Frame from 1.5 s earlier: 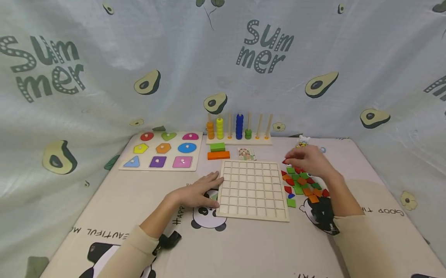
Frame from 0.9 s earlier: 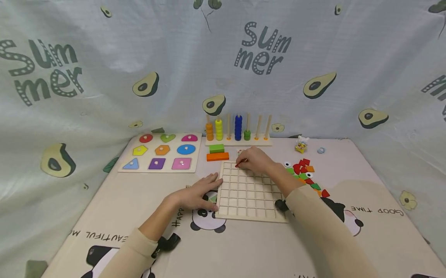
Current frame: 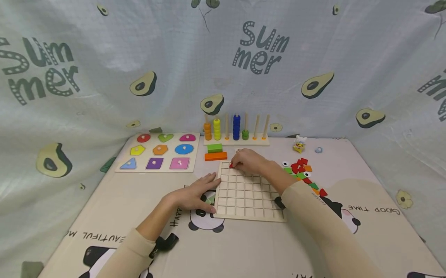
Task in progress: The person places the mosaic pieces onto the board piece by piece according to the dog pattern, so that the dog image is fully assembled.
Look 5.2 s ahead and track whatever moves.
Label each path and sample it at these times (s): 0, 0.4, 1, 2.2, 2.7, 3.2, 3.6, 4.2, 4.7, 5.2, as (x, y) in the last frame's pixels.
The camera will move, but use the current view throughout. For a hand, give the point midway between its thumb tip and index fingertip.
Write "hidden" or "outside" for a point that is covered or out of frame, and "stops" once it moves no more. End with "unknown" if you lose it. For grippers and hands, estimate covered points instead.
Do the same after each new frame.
orange square tile: (308, 168) (308, 168) (308, 168) (239, 162) stops
red quarter-circle tile: (304, 161) (304, 161) (304, 161) (304, 161) (304, 161) (304, 161) (304, 161) (305, 161) (299, 152) (249, 164)
right hand: (230, 168) (259, 149) (304, 167) (235, 161) (236, 166) (231, 166) (243, 152) (301, 159) (293, 152) (245, 165)

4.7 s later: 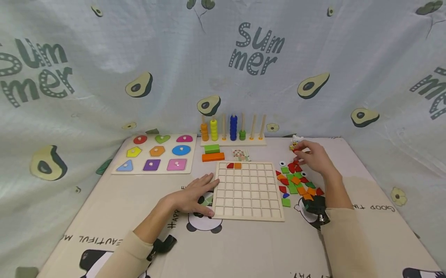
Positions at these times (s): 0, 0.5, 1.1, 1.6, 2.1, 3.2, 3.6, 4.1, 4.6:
red quarter-circle tile: (295, 152) (246, 164) stops
red quarter-circle tile: (296, 161) (296, 161) (296, 161) (296, 161) (296, 160) (250, 157) (222, 170) stops
right hand: (290, 152) (242, 165) (240, 169) (255, 153) (290, 156) (247, 156) (220, 169) (218, 172) (238, 156)

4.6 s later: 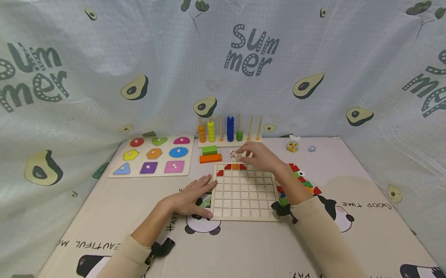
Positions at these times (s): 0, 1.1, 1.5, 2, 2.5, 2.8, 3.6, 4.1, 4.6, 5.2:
round white eye tile: hidden (279, 163) (266, 158) (228, 172) stops
right hand: (235, 157) (273, 161) (261, 156) (224, 169) (224, 171) (225, 170) (280, 153) (293, 167) (302, 178) (270, 171)

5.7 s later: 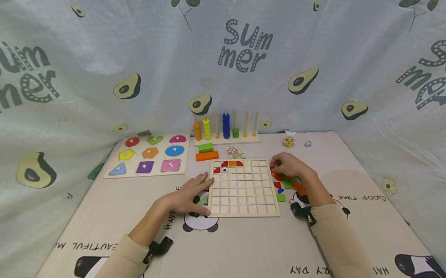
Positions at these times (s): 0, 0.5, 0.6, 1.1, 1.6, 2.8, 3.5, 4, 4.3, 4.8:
red triangle tile: (272, 168) (271, 165) (264, 163) (231, 167) (232, 170) stops
round white eye tile: (297, 169) (297, 169) (297, 169) (297, 169) (297, 169) (297, 169) (299, 168) (258, 161) (240, 169) (240, 170)
right hand: (268, 169) (266, 164) (261, 162) (229, 168) (228, 171) (280, 155) (295, 169) (254, 160) (237, 167) (236, 169)

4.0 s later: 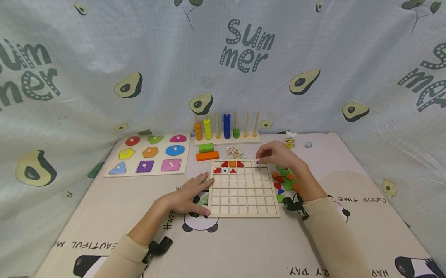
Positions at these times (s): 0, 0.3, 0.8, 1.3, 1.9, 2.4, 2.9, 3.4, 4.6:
round white eye tile: (259, 161) (240, 169) stops
red quarter-circle tile: (292, 164) (292, 164) (292, 164) (292, 164) (292, 164) (292, 164) (285, 154) (250, 166) (249, 171)
right hand: (255, 161) (237, 167) (236, 170) (237, 170) (277, 148) (286, 164) (279, 156) (247, 168) (244, 171)

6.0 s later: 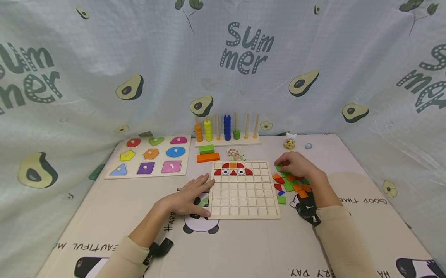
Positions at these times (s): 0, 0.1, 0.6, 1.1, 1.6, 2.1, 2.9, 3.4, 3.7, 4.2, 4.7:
green square tile: (279, 168) (280, 168) (267, 162) (219, 174) (217, 179) stops
red rounded tile: (285, 163) (285, 163) (285, 163) (285, 163) (285, 163) (285, 163) (286, 164) (286, 165) (287, 166) (270, 157) (225, 178)
right hand: (274, 167) (274, 167) (262, 162) (216, 173) (214, 179) (222, 170) (278, 158) (282, 164) (283, 165) (267, 158) (222, 178)

